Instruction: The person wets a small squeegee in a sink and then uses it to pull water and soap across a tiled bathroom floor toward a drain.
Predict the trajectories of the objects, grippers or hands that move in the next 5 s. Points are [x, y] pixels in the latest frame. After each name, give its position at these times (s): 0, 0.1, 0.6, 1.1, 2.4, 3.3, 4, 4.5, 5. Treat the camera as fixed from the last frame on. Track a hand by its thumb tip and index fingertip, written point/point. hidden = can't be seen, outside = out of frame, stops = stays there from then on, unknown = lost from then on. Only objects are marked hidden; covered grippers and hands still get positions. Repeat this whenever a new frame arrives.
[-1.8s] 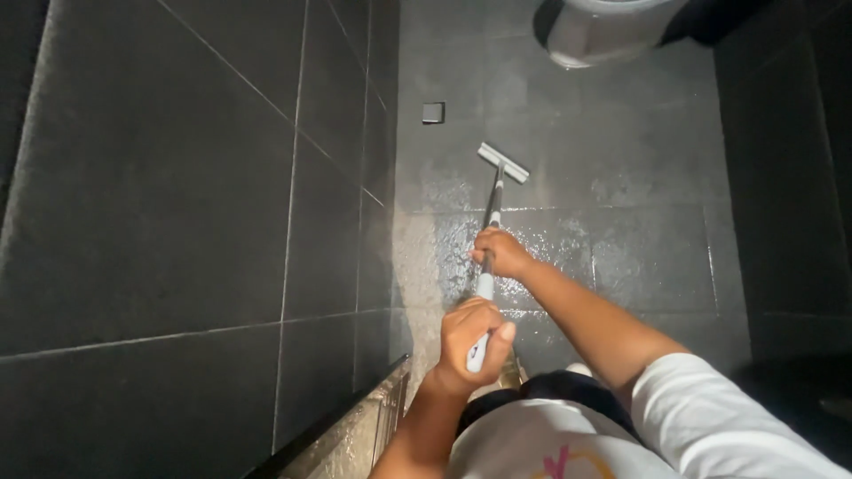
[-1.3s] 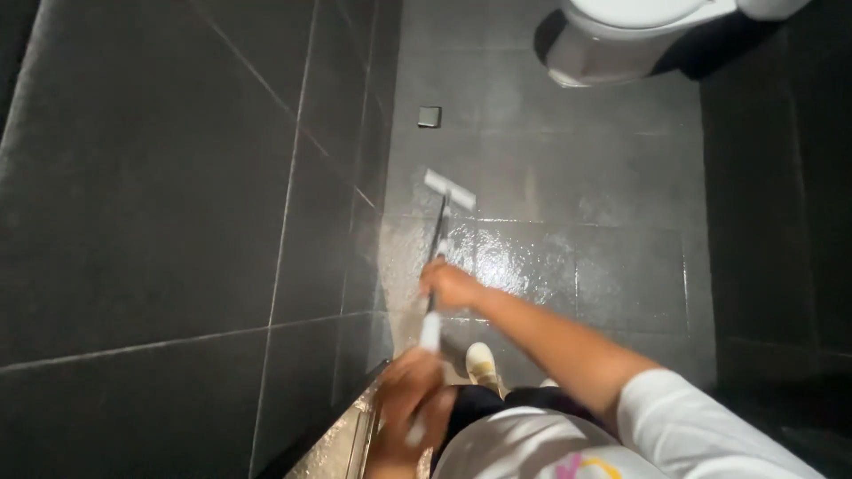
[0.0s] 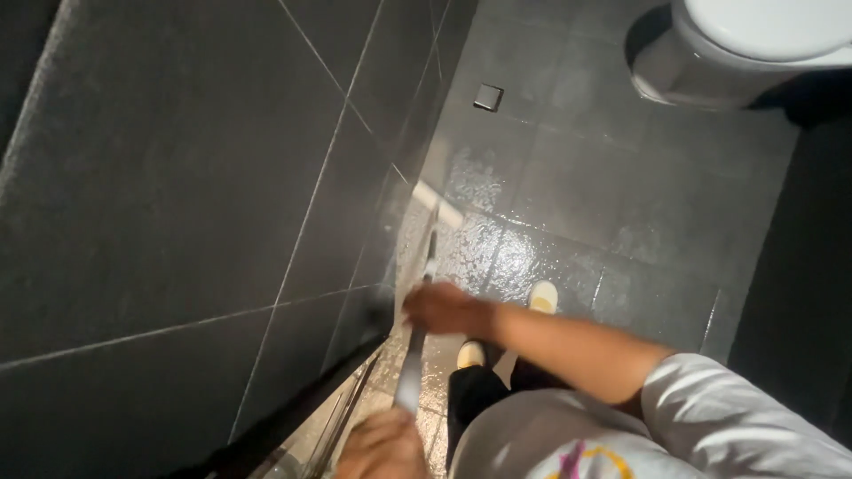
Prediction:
long-handled white floor squeegee: [427, 275] [440, 242] [440, 262] [484, 254] [670, 205] [781, 198] [794, 125] [802, 127] outside
left hand: [450, 430]/[439, 435] [462, 388]/[452, 393] [463, 411]/[456, 412] [512, 416]/[482, 413] [713, 323]/[706, 317] outside/[841, 278] outside/[835, 143] outside/[851, 95] outside
right hand: [409, 323]/[416, 322] [431, 285]/[430, 283] [432, 311]/[440, 308] [466, 293]/[463, 286] [593, 254]/[588, 246] [651, 241]/[659, 242] [667, 188]/[667, 186] [682, 172]/[684, 179] [783, 134]/[779, 134]

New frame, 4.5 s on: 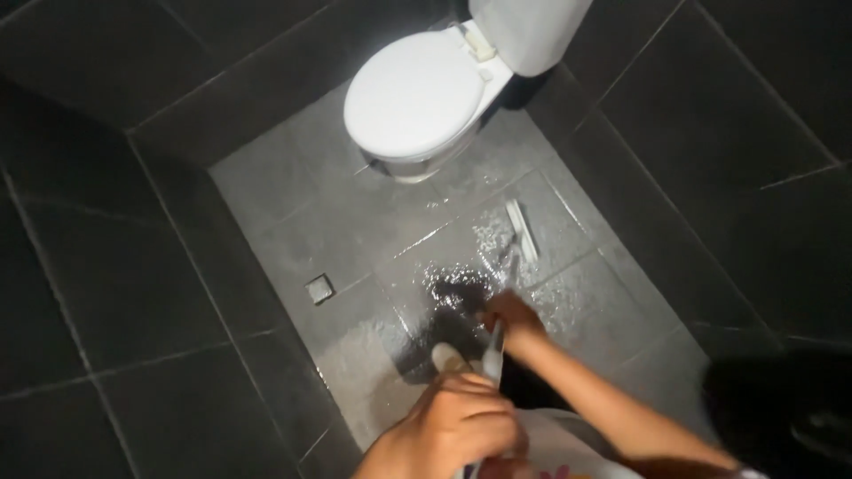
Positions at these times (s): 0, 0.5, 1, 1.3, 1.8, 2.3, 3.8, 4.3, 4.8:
long-handled white floor squeegee: [507, 290] [538, 167] [560, 192] [546, 92] [567, 100] [566, 110] [560, 91] [570, 143] [493, 186]
left hand: [505, 456]/[492, 441] [549, 243]/[545, 247] [564, 154]/[553, 175] [576, 135]/[568, 148] [586, 123]/[578, 133] [631, 124]/[625, 129] [598, 136]/[594, 140] [558, 172]/[555, 180] [486, 246]/[480, 245]
right hand: [482, 312]/[489, 313] [510, 203]/[508, 207] [532, 232]/[537, 230] [494, 153]/[508, 156] [509, 164]/[522, 169] [502, 177]/[517, 184] [505, 154]/[518, 157] [516, 202]/[513, 200] [459, 241]/[464, 241]

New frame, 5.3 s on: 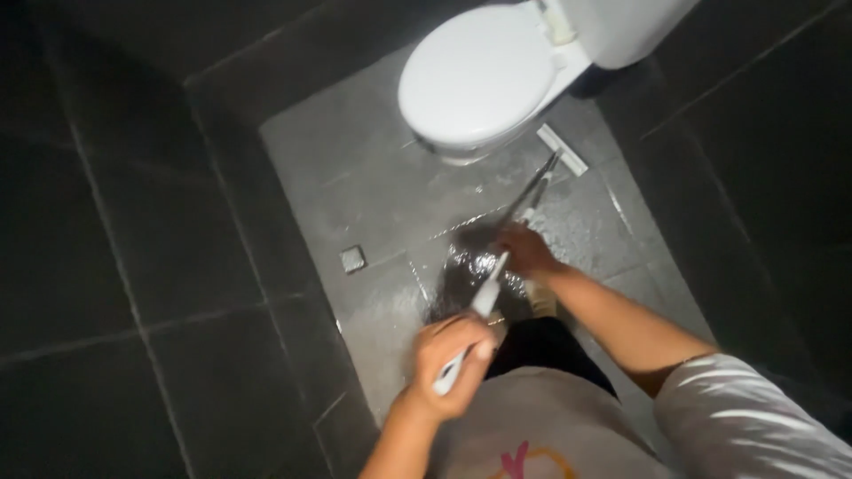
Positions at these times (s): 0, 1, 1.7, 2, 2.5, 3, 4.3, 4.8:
long-handled white floor squeegee: [523, 221] [351, 289] [338, 231] [305, 183] [293, 93] [290, 84] outside outside
left hand: [486, 344]/[488, 345] outside/[289, 469] [313, 363]/[309, 366] [247, 286]/[248, 287] [213, 159]/[219, 171] [233, 133]/[242, 148] outside outside
right hand: [496, 252]/[496, 246] [362, 318]/[357, 314] [347, 268]/[351, 265] [318, 246]/[317, 241] [302, 161]/[305, 158] [302, 158]/[306, 155] [409, 27]/[417, 26] outside

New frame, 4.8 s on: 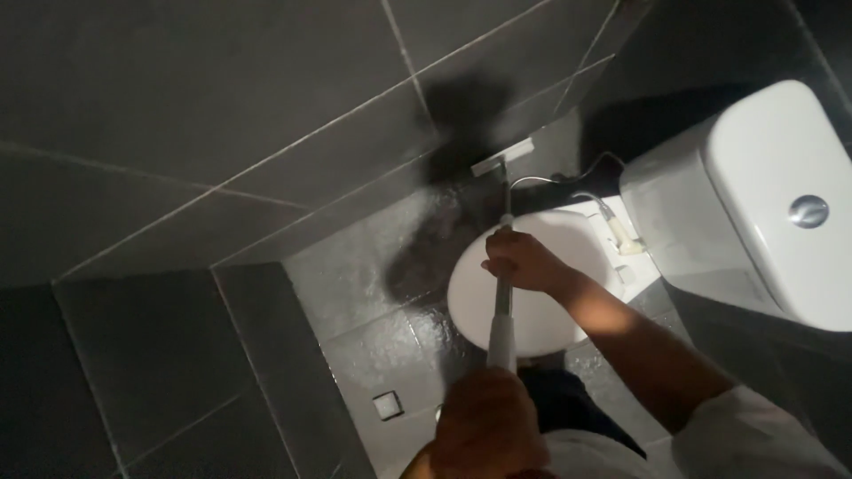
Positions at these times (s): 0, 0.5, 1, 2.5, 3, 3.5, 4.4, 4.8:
long-handled white floor squeegee: [506, 225] [487, 239] [442, 262] [274, 425] outside outside [330, 446] [369, 470]
left hand: [533, 399]/[523, 408] [518, 424]/[507, 432] [511, 441]/[493, 447] outside outside outside outside outside
right hand: [487, 270]/[497, 266] [474, 277]/[481, 272] [436, 298]/[434, 293] [317, 401]/[321, 394] outside/[336, 475] outside [363, 409]/[355, 410] [405, 425]/[391, 423]

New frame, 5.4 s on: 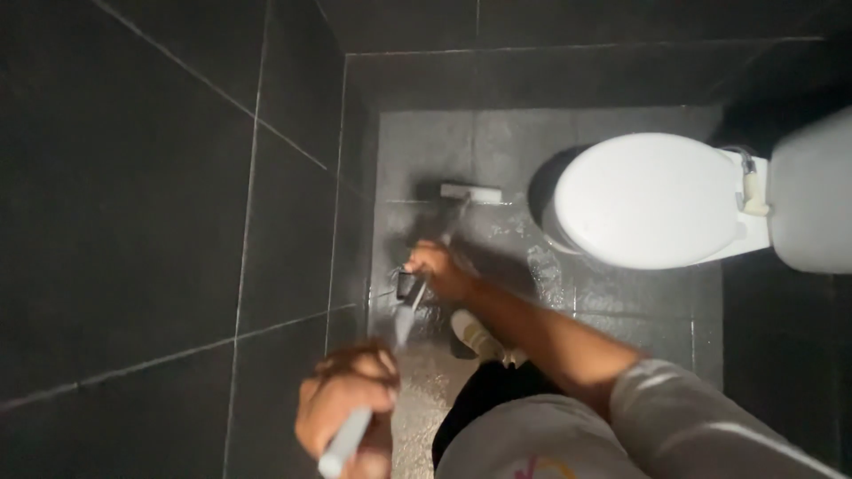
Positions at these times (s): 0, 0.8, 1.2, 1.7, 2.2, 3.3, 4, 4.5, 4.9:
long-handled white floor squeegee: [441, 245] [469, 306] [464, 351] [484, 325] [411, 366] [373, 401] [447, 427] [476, 471] [494, 406]
left hand: [371, 441]/[392, 403] outside outside outside outside outside outside outside outside
right hand: [409, 269]/[414, 266] [436, 333]/[447, 331] [430, 369]/[444, 368] [462, 323]/[460, 315] [406, 348]/[409, 352] [381, 400]/[387, 388] [432, 413]/[432, 405] [448, 443]/[455, 445] [465, 378]/[475, 383]

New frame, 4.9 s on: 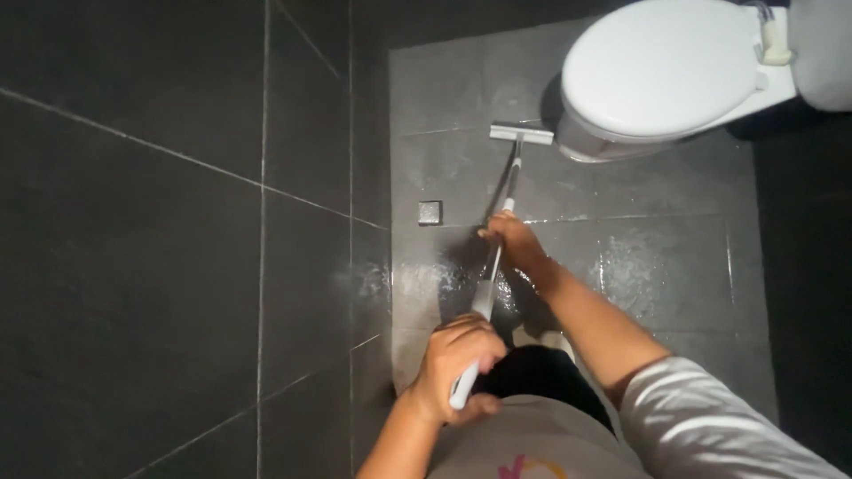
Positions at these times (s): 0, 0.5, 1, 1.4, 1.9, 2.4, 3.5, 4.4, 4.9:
long-handled white floor squeegee: [506, 212] [579, 277] [718, 271] [597, 313] [569, 365] [484, 367] [400, 422] outside [390, 474]
left hand: [508, 417]/[500, 360] outside/[576, 466] [721, 399]/[714, 390] outside outside outside outside outside outside
right hand: [482, 237]/[493, 243] [536, 296]/[530, 287] [656, 280]/[651, 281] [535, 333]/[545, 333] [519, 381]/[532, 383] [467, 363]/[474, 365] [408, 406]/[422, 415] outside [410, 445]/[421, 449]

